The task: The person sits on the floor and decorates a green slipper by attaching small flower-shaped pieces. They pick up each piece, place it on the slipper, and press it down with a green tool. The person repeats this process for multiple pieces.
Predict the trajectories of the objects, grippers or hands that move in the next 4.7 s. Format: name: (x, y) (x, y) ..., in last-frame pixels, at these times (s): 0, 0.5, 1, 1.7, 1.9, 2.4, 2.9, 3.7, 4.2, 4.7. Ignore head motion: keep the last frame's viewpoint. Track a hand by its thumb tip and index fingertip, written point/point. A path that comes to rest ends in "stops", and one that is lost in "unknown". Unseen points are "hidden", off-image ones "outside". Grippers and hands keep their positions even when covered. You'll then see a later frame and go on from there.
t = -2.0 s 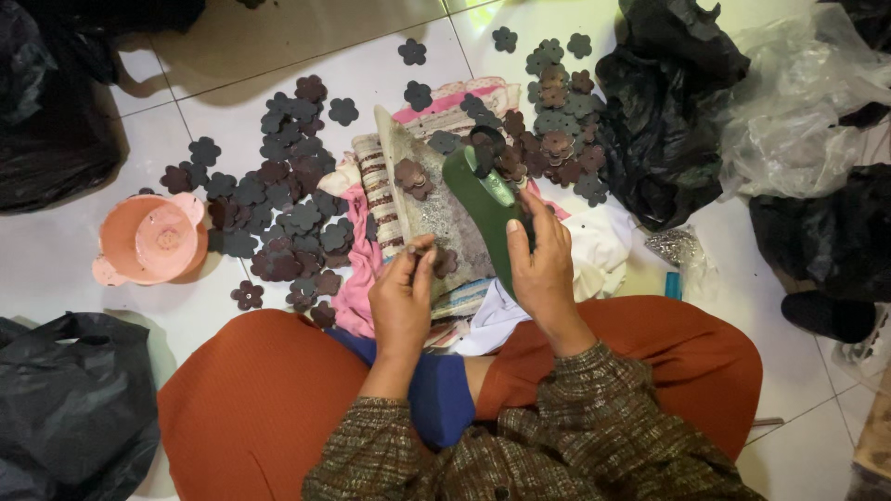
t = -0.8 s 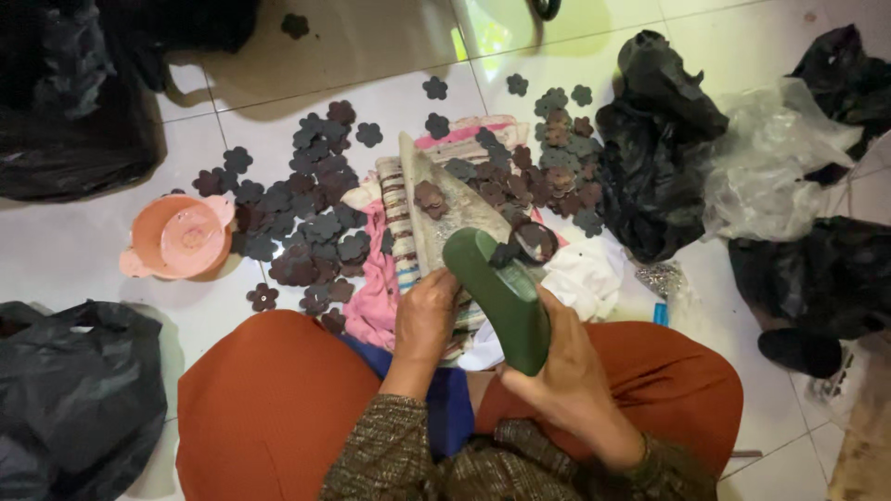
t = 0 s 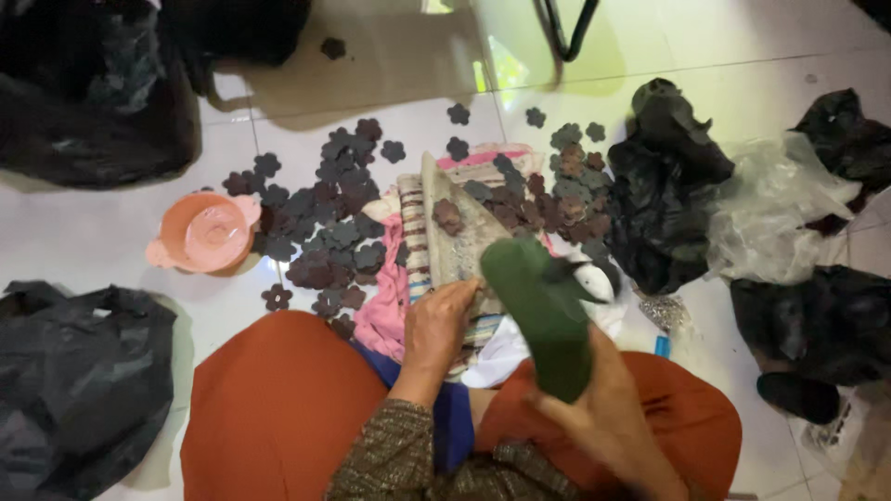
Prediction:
green plastic shoe last: (540, 315) (519, 310) (533, 274) (523, 239) stops
thin metal hole punch: (477, 285) (488, 297) (499, 309) (485, 255) (447, 235) (389, 204) (402, 225) (409, 236) (424, 246) (440, 251)
brown flower cutout: (468, 282) (468, 282) (468, 282) (521, 279) (534, 261) hidden hidden hidden hidden hidden
brown flower cutout: (447, 214) (447, 214) (447, 214) (447, 214) (447, 214) (444, 188) (451, 211) (451, 248) (478, 247) (464, 251)
left hand: (462, 299)/(476, 282) (468, 306)/(473, 302) (498, 306)/(498, 293) (502, 257)/(494, 261) (447, 237)/(443, 226) (401, 202)/(401, 193) (413, 225)/(412, 214) (418, 234)/(418, 224) (432, 245)/(432, 236) (452, 255)/(450, 248)
right hand: (541, 401)/(576, 335) (525, 385)/(556, 308) (531, 311)/(574, 262) (534, 284)/(546, 256) (552, 265)/(565, 236) (447, 186)/(441, 154) (450, 207)/(453, 182) (452, 247)/(452, 229) (475, 243)/(479, 234) (462, 252)/(465, 241)

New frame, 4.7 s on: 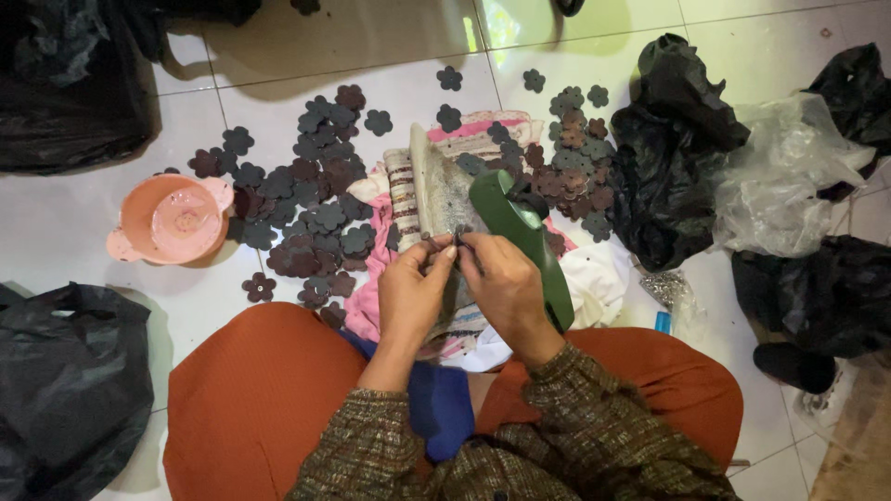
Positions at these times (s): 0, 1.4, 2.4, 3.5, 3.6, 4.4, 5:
green plastic shoe last: (523, 239) (523, 239) (527, 242) (537, 236) (535, 237) (537, 315) (848, 361)
thin metal hole punch: (436, 246) (455, 246) (417, 234) (500, 267) (509, 271) (504, 279) (500, 285)
left hand: (450, 252)/(446, 242) (459, 255)/(458, 245) (429, 237)/(422, 228) (510, 276)/(508, 269) (514, 280)/(515, 273) (484, 304)/(491, 295) (492, 298)/(501, 284)
right hand: (464, 250)/(466, 238) (485, 235)/(485, 210) (532, 282)/(563, 249) (525, 289)/(578, 234) (524, 298)/(576, 238) (553, 394)/(589, 322) (609, 434)/(650, 365)

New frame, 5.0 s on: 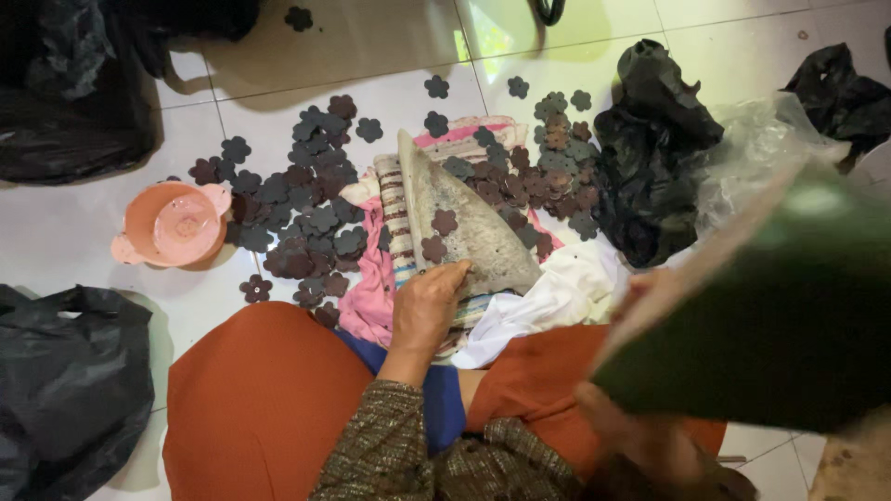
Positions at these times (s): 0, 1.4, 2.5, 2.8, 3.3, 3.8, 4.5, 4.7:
green plastic shoe last: (759, 313) (516, 264) (524, 231) (524, 231) (524, 231) (524, 231) (532, 236) (534, 235)
thin metal hole punch: (466, 266) hidden (441, 245) (397, 262) (388, 238) (423, 248) (449, 253) (454, 253)
brown flower cutout: (434, 249) (434, 249) (434, 249) (434, 249) (439, 240) (454, 273) stops
left hand: (459, 278)/(467, 264) (464, 278)/(469, 267) (452, 244)/(447, 238) (415, 266)/(413, 250) (404, 238)/(405, 226) (438, 252)/(438, 242) (459, 256)/(460, 247) (463, 257)/(464, 246)
right hand: (560, 397)/(597, 331) (520, 337)/(549, 265) (529, 279)/(537, 251) (570, 214)/(594, 185) (447, 227)/(456, 209) (492, 258)/(504, 235) (543, 254)/(570, 220) (544, 254)/(570, 219)

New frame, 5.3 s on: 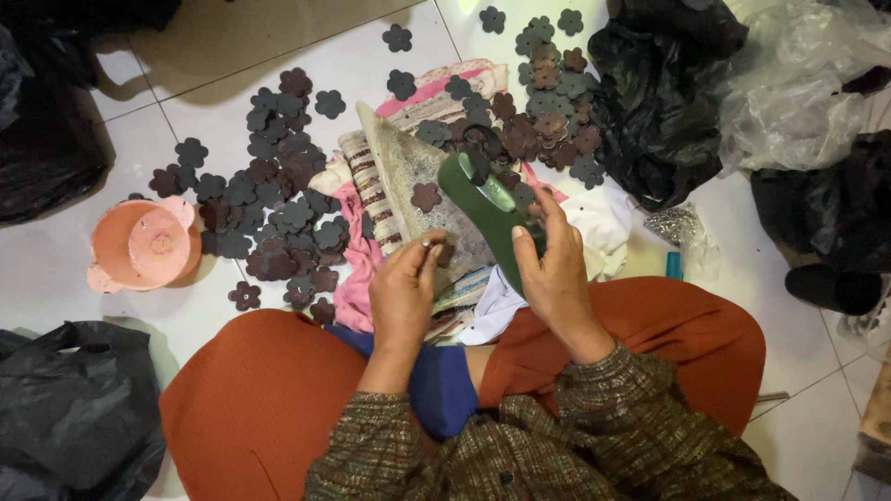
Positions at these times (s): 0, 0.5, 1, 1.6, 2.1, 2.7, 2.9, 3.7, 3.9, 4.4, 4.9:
green plastic shoe last: (493, 217) (481, 223) (448, 300) (434, 325) (520, 348) (378, 327) (429, 283) (417, 267) stops
thin metal hole punch: (426, 245) (445, 252) (435, 256) (422, 260) (423, 261) (421, 261) (421, 260) (437, 278) (422, 259) (421, 258) (435, 265)
brown flower cutout: (443, 253) hidden hidden hidden hidden hidden hidden (475, 264) (468, 272) (471, 266) (464, 269)
left hand: (438, 248)/(438, 234) (440, 259)/(441, 244) (417, 280)/(424, 267) (409, 279)/(422, 262) (414, 277)/(420, 257) (420, 281)/(418, 276) (421, 268)/(421, 261) (450, 282)/(450, 267) (436, 266)/(435, 263) (438, 266)/(447, 263) (452, 273)/(454, 282)
right hand: (519, 233)/(539, 187) (501, 286)/(534, 204) (492, 367)/(520, 276) (508, 363)/(498, 310) (504, 384)/(512, 312) (486, 360)/(504, 285) (480, 326)/(515, 242) (479, 277)/(492, 241) (484, 278)/(497, 244) (486, 273)/(497, 242) (468, 282)/(473, 268)

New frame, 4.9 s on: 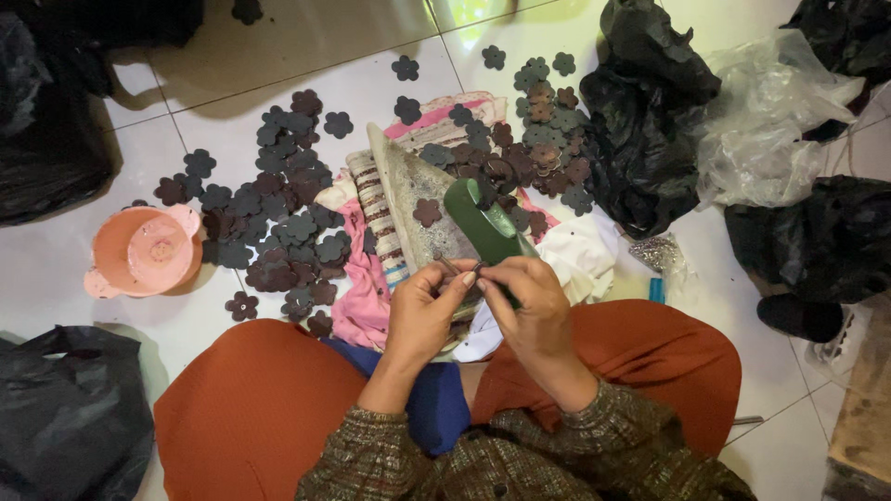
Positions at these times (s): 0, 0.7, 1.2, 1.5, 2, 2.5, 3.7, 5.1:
green plastic shoe last: (490, 234) (490, 234) (490, 234) (490, 234) (490, 234) (490, 234) (510, 244) (750, 329)
thin metal hole punch: (451, 269) (423, 259) (382, 244) (392, 244) (398, 246) (409, 245) (445, 261) (434, 271)
brown flower cutout: (475, 276) (438, 265) (433, 274) stops
left hand: (467, 277)/(467, 286) (434, 263)/(425, 260) (400, 248)/(388, 240) (409, 248)/(401, 239) (412, 250)/(410, 237) (422, 253)/(419, 240) (444, 270)/(446, 264) (426, 283)/(433, 266)
right hand: (486, 283)/(491, 270) (487, 276)/(486, 260) (495, 396)/(489, 383) (438, 399)/(435, 391) (451, 381)/(446, 363) (455, 376)/(454, 355) (491, 285)/(550, 224) (566, 400)/(617, 274)

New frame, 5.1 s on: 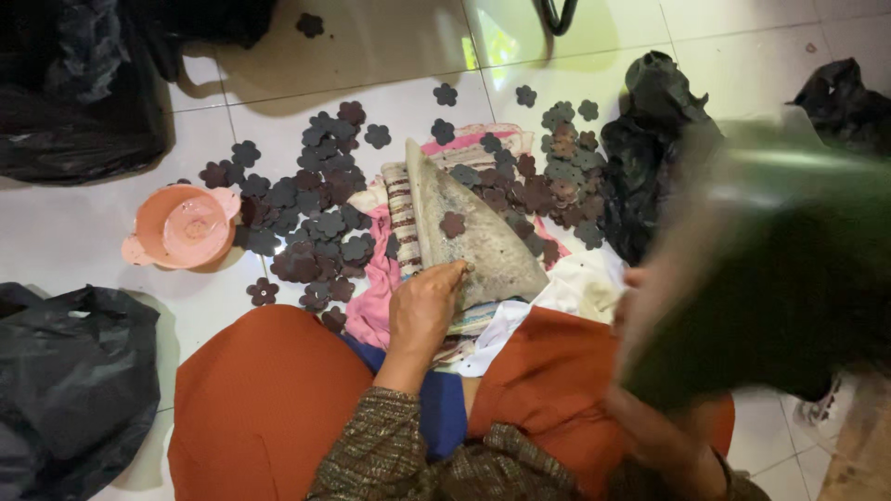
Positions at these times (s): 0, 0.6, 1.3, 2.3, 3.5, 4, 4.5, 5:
green plastic shoe last: (766, 271) (755, 293) (508, 229) (518, 211) (562, 201) stops
thin metal hole punch: (464, 270) (463, 269) (468, 269) (453, 242) (477, 188) (480, 195) (468, 196) hidden
brown flower cutout: (480, 259) (480, 259) (480, 259) (516, 246) hidden hidden hidden hidden
brown flower cutout: (452, 224) (452, 224) (452, 224) (452, 224) (478, 209) (483, 206) (488, 204) (482, 208)
left hand: (454, 280)/(463, 266) (452, 276)/(459, 265) (467, 276)/(468, 262) (461, 244)/(459, 235) (479, 202)/(473, 189) (486, 196)/(478, 195) (467, 205)/(464, 212) (479, 207)/(462, 213)
right hand: (589, 377)/(643, 272) (580, 378)/(611, 316) (509, 276)/(554, 214) (514, 261)/(522, 235) (546, 228)/(574, 204) stops

